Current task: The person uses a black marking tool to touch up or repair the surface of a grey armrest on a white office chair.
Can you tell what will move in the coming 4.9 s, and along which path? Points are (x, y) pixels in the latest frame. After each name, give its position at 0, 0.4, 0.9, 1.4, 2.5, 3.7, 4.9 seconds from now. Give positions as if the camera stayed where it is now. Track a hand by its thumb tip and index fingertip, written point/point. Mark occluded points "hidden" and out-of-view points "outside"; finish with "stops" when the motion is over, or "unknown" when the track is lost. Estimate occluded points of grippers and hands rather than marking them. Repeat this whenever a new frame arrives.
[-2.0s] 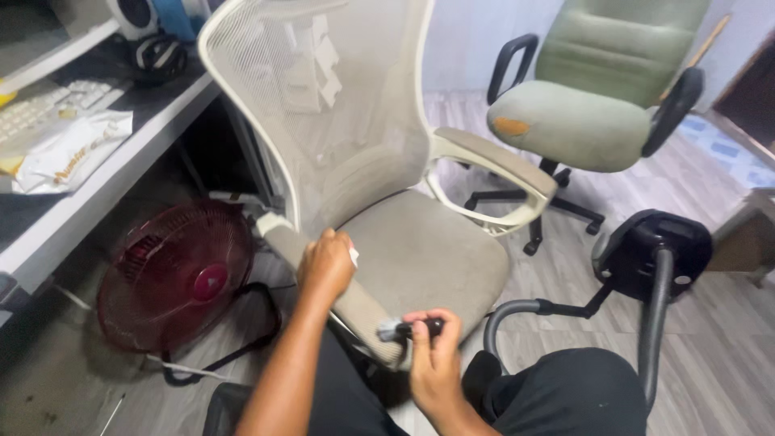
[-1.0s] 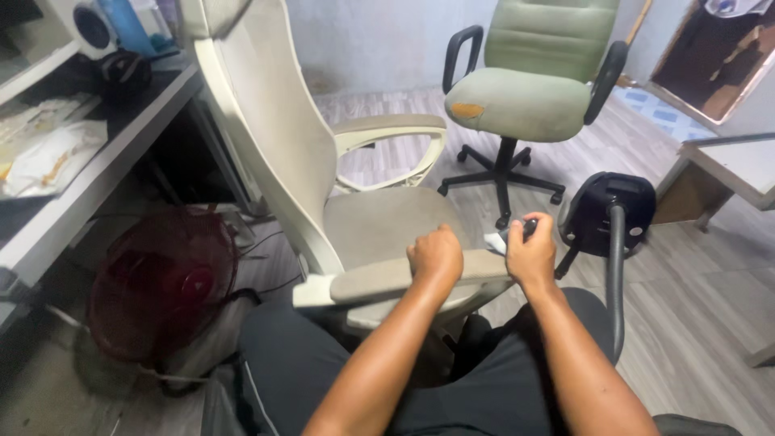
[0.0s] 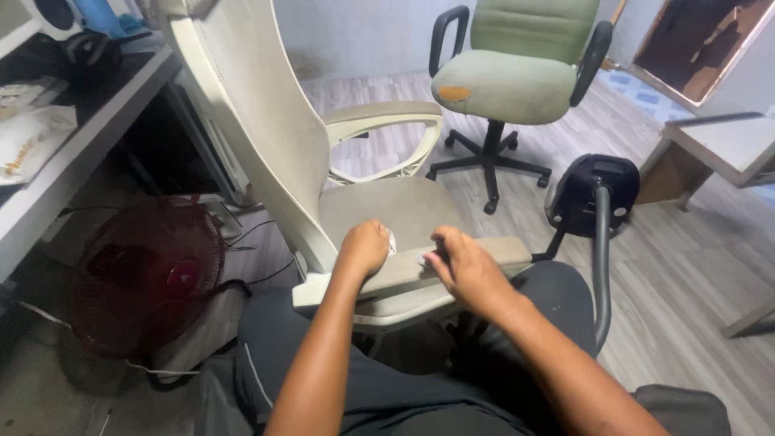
small black tool with white tip: (437, 253) (449, 245) (521, 227) (547, 239) (543, 233) (424, 226) (437, 260)
small crumpled white tissue: (390, 242) (401, 244) (409, 245) (409, 246) (412, 247) hidden (411, 243)
left hand: (381, 228)/(382, 237) (414, 245)/(405, 244) (428, 253)/(418, 248) (429, 254)/(420, 249) (431, 255)/(422, 250) (414, 235)/(420, 228) (425, 248)/(424, 243)
right hand: (433, 253)/(445, 230) (449, 242)/(460, 223) (506, 220)/(523, 206) (542, 228)/(567, 221) (531, 231)/(551, 217) (432, 241)/(432, 220) (451, 281)/(439, 261)

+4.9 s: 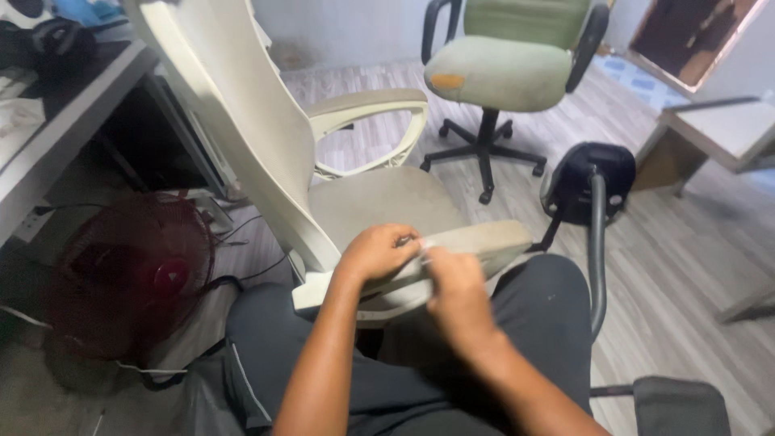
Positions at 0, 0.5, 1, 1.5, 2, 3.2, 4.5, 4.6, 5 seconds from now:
small black tool with white tip: (430, 259) (486, 248) (501, 239) (504, 206) (492, 207) (544, 239) (471, 244) (488, 233) (411, 232)
left hand: (418, 246)/(417, 240) (421, 246)/(417, 241) (420, 243)/(417, 241) (416, 240)/(417, 244) (410, 237)/(408, 241) (411, 245)/(417, 231) (411, 236)/(416, 228) (421, 243)/(418, 224) (419, 240)/(406, 228)
right hand: (445, 280)/(433, 260) (483, 253)/(490, 242) (494, 238)/(506, 234) (500, 215)/(507, 200) (489, 218)/(496, 208) (536, 243)/(550, 237) (468, 249)/(478, 243) (484, 239)/(488, 228) (457, 232)/(452, 203)

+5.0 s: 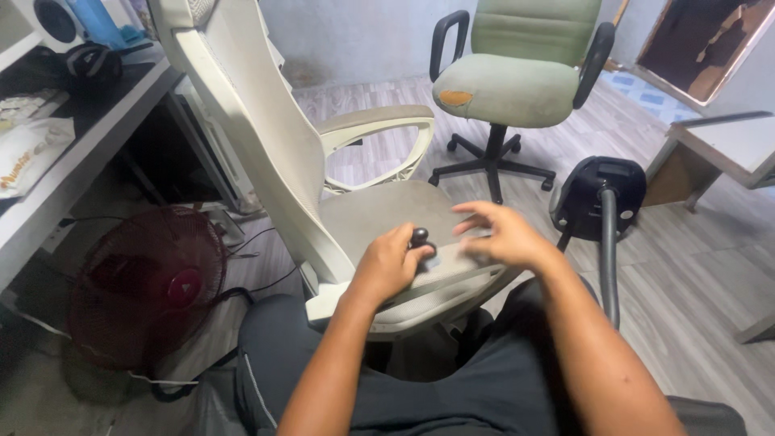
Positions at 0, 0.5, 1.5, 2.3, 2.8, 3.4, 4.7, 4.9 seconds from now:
small black tool with white tip: (420, 242) (417, 251) (408, 264) (384, 253) (336, 266) (349, 287) (325, 265) (407, 253)
left hand: (428, 250)/(415, 238) (419, 266)/(414, 250) (405, 274)/(405, 260) (392, 265)/(379, 254) (351, 274)/(337, 263) (359, 288)/(348, 279) (333, 268)/(325, 267) (406, 265)/(402, 253)
right hand: (466, 243)/(460, 213) (480, 220)/(478, 223) (445, 229)/(449, 236) stops

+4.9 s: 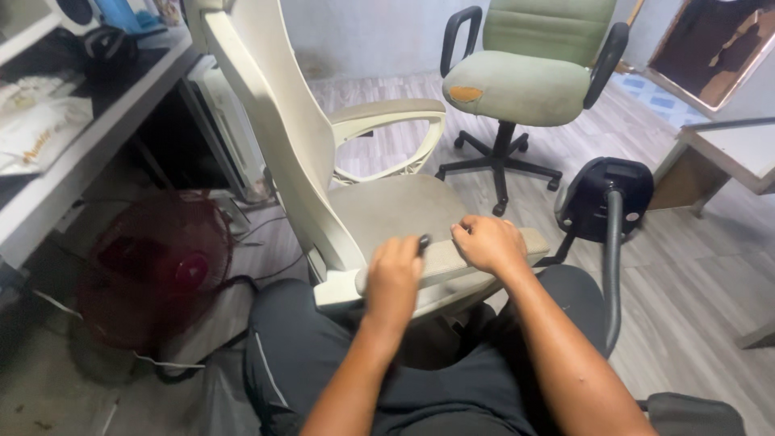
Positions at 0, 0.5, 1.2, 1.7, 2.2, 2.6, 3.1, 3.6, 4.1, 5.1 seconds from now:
small black tool with white tip: (421, 246) (426, 235) (446, 235) (447, 231) (384, 246) (367, 255) (370, 246) (370, 242) (373, 242) (373, 250)
left hand: (420, 258)/(417, 246) (425, 246)/(419, 239) (439, 250)/(436, 235) (441, 244)/(438, 233) (386, 255)/(387, 236) (357, 262)/(358, 245) (342, 257)/(341, 251) stops
right hand: (455, 228)/(460, 230) (455, 229)/(460, 231) (452, 230)/(456, 236) (452, 222)/(455, 233) (378, 260)/(376, 236) (361, 269)/(357, 244) (361, 255)/(359, 250) (362, 254)/(366, 247) (367, 254)/(373, 245) (366, 266)/(369, 261)

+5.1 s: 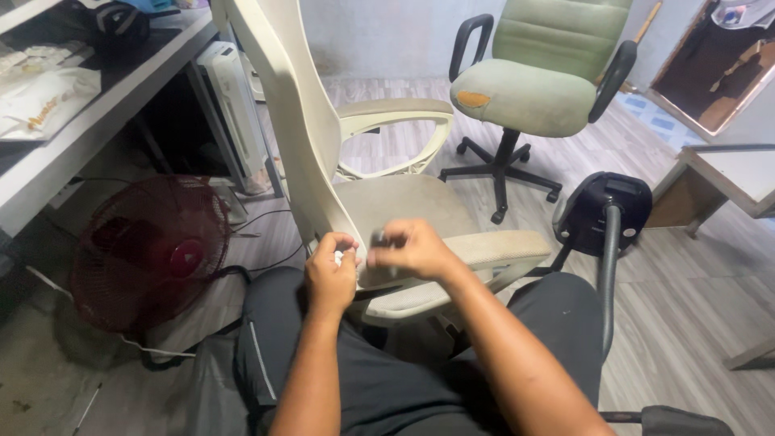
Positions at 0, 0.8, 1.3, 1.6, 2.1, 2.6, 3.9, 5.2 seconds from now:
small black tool with white tip: (380, 242) (382, 238) (387, 231) (384, 234) (391, 220) (420, 249) (418, 237) (401, 245)
small crumpled white tissue: (338, 258) (339, 259) (341, 260) (345, 260) (343, 258) hidden (393, 245) hidden
left hand: (352, 250)/(353, 243) (351, 250)/(352, 244) (351, 252)/(353, 246) (353, 254)/(355, 248) (352, 253)/(354, 245) (398, 251)/(406, 240) (395, 223)/(403, 209) (392, 220)/(397, 199)
right hand: (373, 257)/(376, 253) (372, 250)/(380, 250) (378, 240)/(390, 239) (380, 243)/(384, 232) (390, 230)/(397, 218) (423, 258)/(432, 246) (420, 253)/(428, 233) (407, 253)/(418, 244)

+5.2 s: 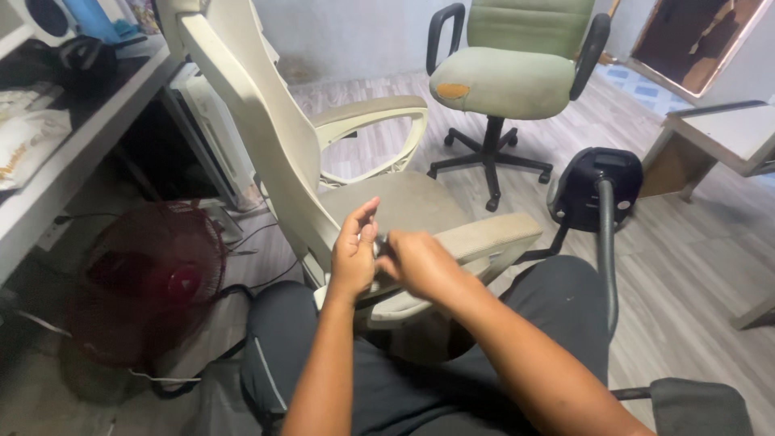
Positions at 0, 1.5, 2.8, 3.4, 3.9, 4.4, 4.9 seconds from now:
small black tool with white tip: (384, 248) (407, 279) (394, 287) (379, 260) (372, 228) (357, 232) (491, 203)
left hand: (372, 225)/(375, 203) (394, 240)/(401, 230) (382, 226)/(393, 225) (366, 223)/(372, 222) (360, 229)/(362, 224) (349, 228)/(349, 224) (414, 230)/(422, 219)
right hand: (390, 256)/(401, 245) (408, 280)/(415, 270) (397, 294)/(395, 291) (381, 274)/(391, 265) (375, 244)/(380, 232) (370, 246)/(375, 240) (482, 218)/(484, 209)

